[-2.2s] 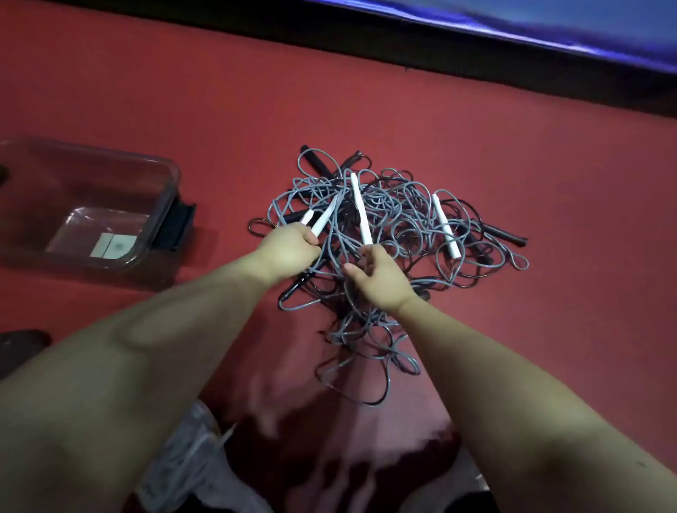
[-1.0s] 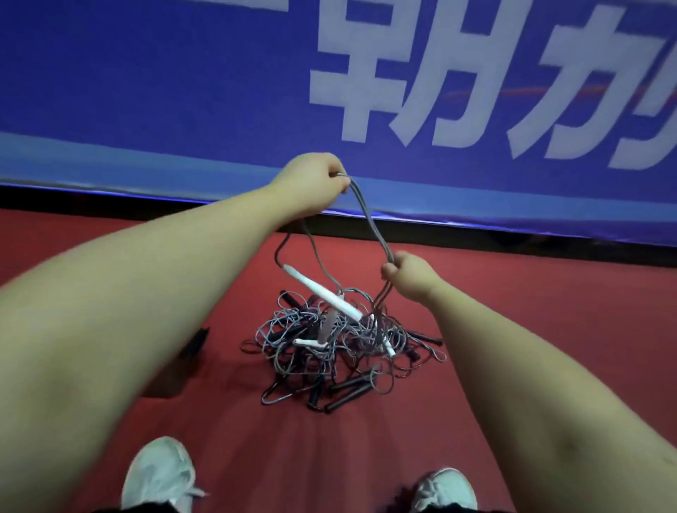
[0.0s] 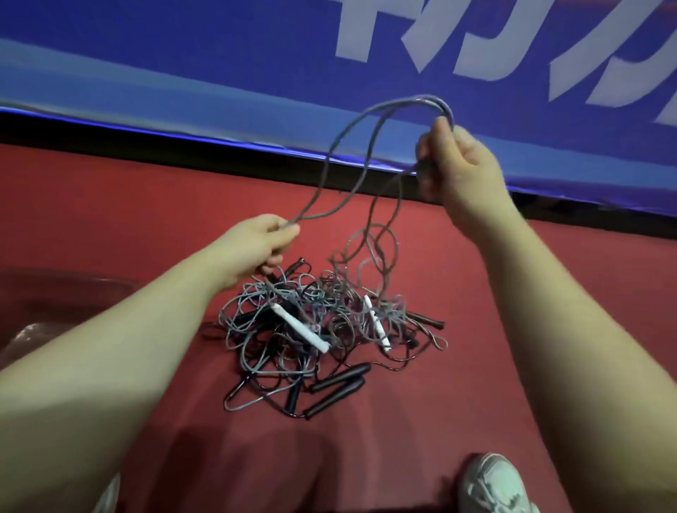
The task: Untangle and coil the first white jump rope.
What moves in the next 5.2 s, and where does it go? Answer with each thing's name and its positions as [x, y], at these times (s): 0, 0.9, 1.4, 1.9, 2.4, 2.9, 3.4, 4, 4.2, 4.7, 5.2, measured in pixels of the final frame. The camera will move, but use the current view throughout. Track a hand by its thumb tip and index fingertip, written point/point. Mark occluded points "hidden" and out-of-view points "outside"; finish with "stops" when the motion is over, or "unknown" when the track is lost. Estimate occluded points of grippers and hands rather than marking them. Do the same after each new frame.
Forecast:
gray jump rope with white handles: [354, 196] [355, 250] [338, 223] [297, 206] [299, 195] [329, 243] [349, 248] [302, 224] [290, 233] [301, 233] [325, 108]
gray jump rope with white handles: [344, 291] [335, 327] [331, 313] [317, 305] [308, 305] [324, 319] [331, 326] [308, 320] [296, 317] [310, 311] [301, 282]
left hand: [295, 227]/[293, 236] [344, 287]/[369, 267] [348, 201]/[358, 203] [272, 129]/[289, 126] [233, 161]/[239, 156] [266, 226]/[266, 233] [359, 256]/[367, 239] [283, 183]/[273, 183] [294, 162]/[288, 165] [224, 211]/[233, 223] [340, 195]/[359, 175]
right hand: [424, 125]/[419, 162] [351, 167]/[342, 175] [393, 212]/[401, 175] [391, 271]/[413, 278] [471, 97]/[431, 128] [424, 148]/[423, 181] [348, 181]/[378, 187] [395, 275]/[417, 275] [358, 269]/[361, 247] [330, 220]/[328, 250] outside

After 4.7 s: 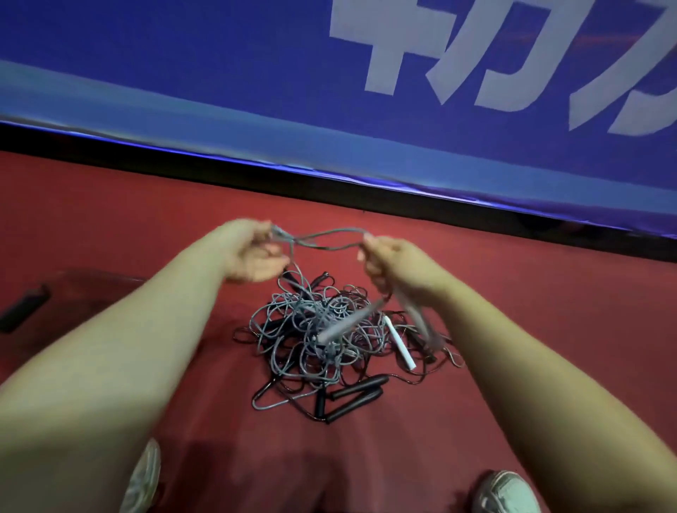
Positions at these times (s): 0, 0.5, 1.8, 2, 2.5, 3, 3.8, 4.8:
gray jump rope with white handles: [333, 249] [364, 153] [372, 269] [370, 270] [392, 257] [366, 253] [351, 286] [346, 250]
gray jump rope with white handles: [338, 317] [339, 289] [344, 333] [347, 339] [356, 336] [347, 333] [344, 344] [360, 390]
left hand: [268, 228]/[276, 238] [371, 219]/[388, 204] [300, 261]/[300, 265] [363, 229]/[361, 236] [309, 291]/[309, 290] [373, 194]/[369, 184] [349, 256]/[350, 249] [298, 215]/[308, 211]
right hand: [360, 238]/[357, 264] outside [458, 255]/[454, 276] [387, 294]/[375, 275] [489, 188]/[497, 225] [380, 235]/[376, 250] [383, 276]/[373, 267] [476, 244]/[470, 265]

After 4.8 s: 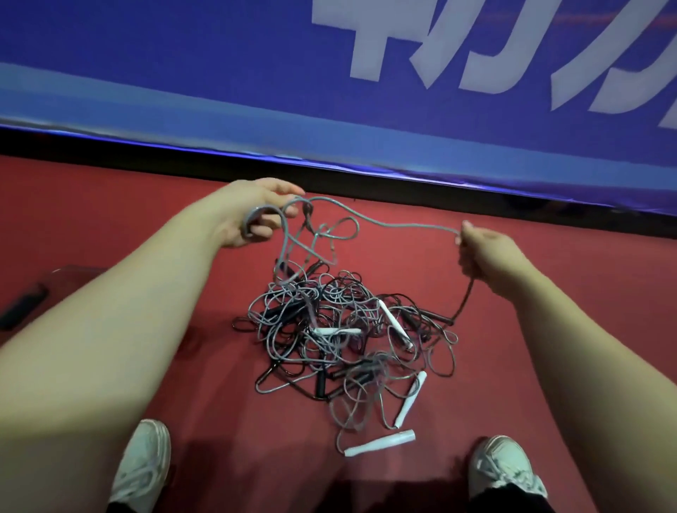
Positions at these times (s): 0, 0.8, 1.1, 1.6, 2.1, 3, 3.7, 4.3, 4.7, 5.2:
gray jump rope with white handles: [338, 233] [352, 201] [361, 207] [331, 180] [300, 112] [326, 185] [376, 113] [326, 181] [356, 231] [341, 188]
left hand: [291, 200]/[300, 196] [300, 211]/[315, 194] [326, 179]/[320, 125] [317, 98]/[332, 124] outside/[274, 8] [273, 61]/[294, 98] outside outside [311, 216]/[314, 170] [268, 92]/[273, 98]
right hand: [463, 221]/[457, 241] [389, 159]/[381, 148] [349, 82]/[322, 87] [403, 105]/[437, 69] [423, 306]/[412, 305] [398, 224]/[394, 243] [350, 164]/[345, 130] [410, 232]/[410, 265] [343, 170]/[357, 198] [435, 259]/[431, 273]

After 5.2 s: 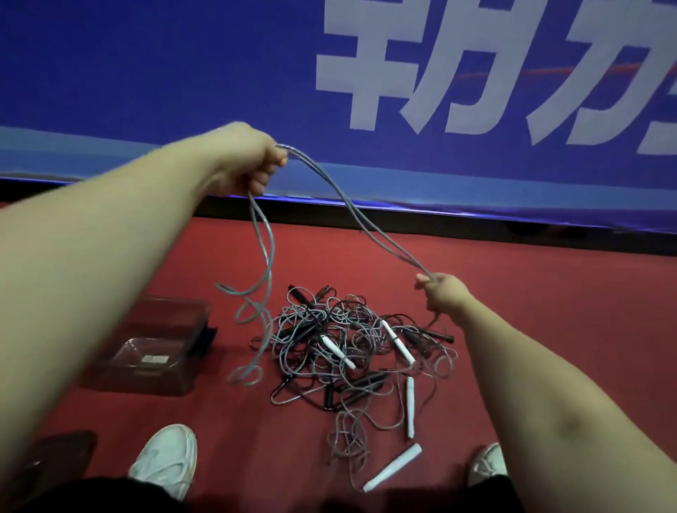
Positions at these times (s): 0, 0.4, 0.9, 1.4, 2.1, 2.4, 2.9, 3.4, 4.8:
gray jump rope with white handles: [333, 222] [345, 267] [341, 268] [376, 303] [384, 305] [364, 295] [352, 326] [338, 339] [349, 278]
left hand: [277, 160]/[280, 165] [345, 274]/[343, 243] [284, 206]/[285, 206] [370, 289]/[372, 279] [391, 331]/[372, 303] [380, 326]/[372, 305] [356, 308]/[359, 312] [359, 311]/[356, 317] [339, 258]/[351, 256]
right hand: [416, 276]/[414, 288] [342, 224]/[345, 238] [419, 282]/[418, 295] [383, 259]/[386, 252] [384, 235]/[390, 230] [391, 219]/[395, 208] [420, 272]/[415, 289] [361, 281]/[367, 304] [332, 232]/[330, 245]

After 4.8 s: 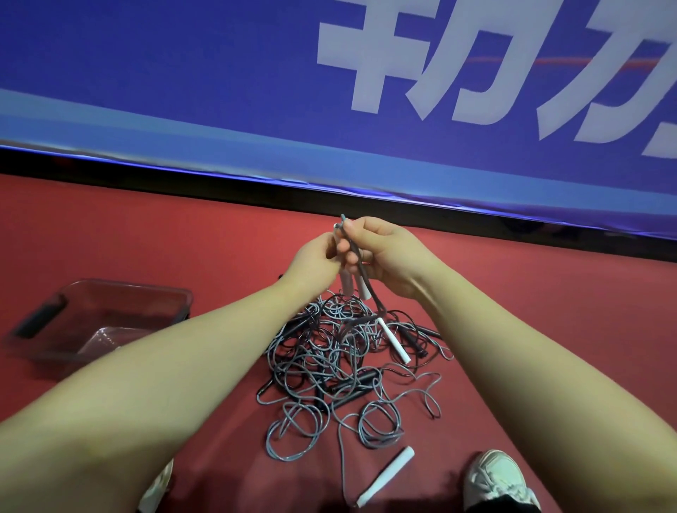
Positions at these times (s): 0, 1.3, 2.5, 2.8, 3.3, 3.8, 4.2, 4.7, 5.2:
gray jump rope with white handles: [354, 275] [319, 217] [307, 212] [306, 214] [309, 212] [305, 218] [304, 223] [302, 222] [308, 277]
left hand: [343, 251]/[356, 249] [300, 208]/[303, 195] [293, 208]/[297, 194] [288, 210]/[292, 195] [295, 213]/[299, 199] [294, 215]/[295, 203] [289, 223]/[292, 208] [296, 220]/[302, 209] [306, 252]/[314, 256]
right hand: [338, 221]/[336, 236] [358, 231]/[355, 242] [350, 217]/[350, 222] [350, 215]/[344, 232] [354, 212]/[347, 228] [347, 219]/[342, 237] [343, 219]/[330, 227] [348, 221]/[340, 238] [347, 246]/[342, 263]

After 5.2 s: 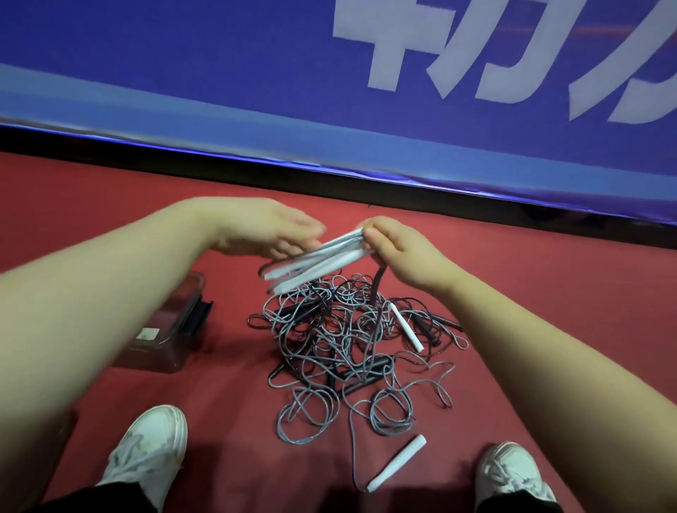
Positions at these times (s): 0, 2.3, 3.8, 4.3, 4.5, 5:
gray jump rope with white handles: [323, 261] [324, 308] [317, 328] [300, 280] [300, 274] [284, 270]
left hand: [321, 235]/[329, 239] [345, 303]/[342, 300] [326, 334]/[332, 334] [313, 275]/[319, 274] [317, 265]/[317, 267] [302, 261]/[300, 261]
right hand: [365, 230]/[359, 248] [337, 248]/[331, 245] [356, 259]/[345, 258] [363, 255]/[357, 277] [351, 270]/[345, 277] [378, 259]/[368, 249]

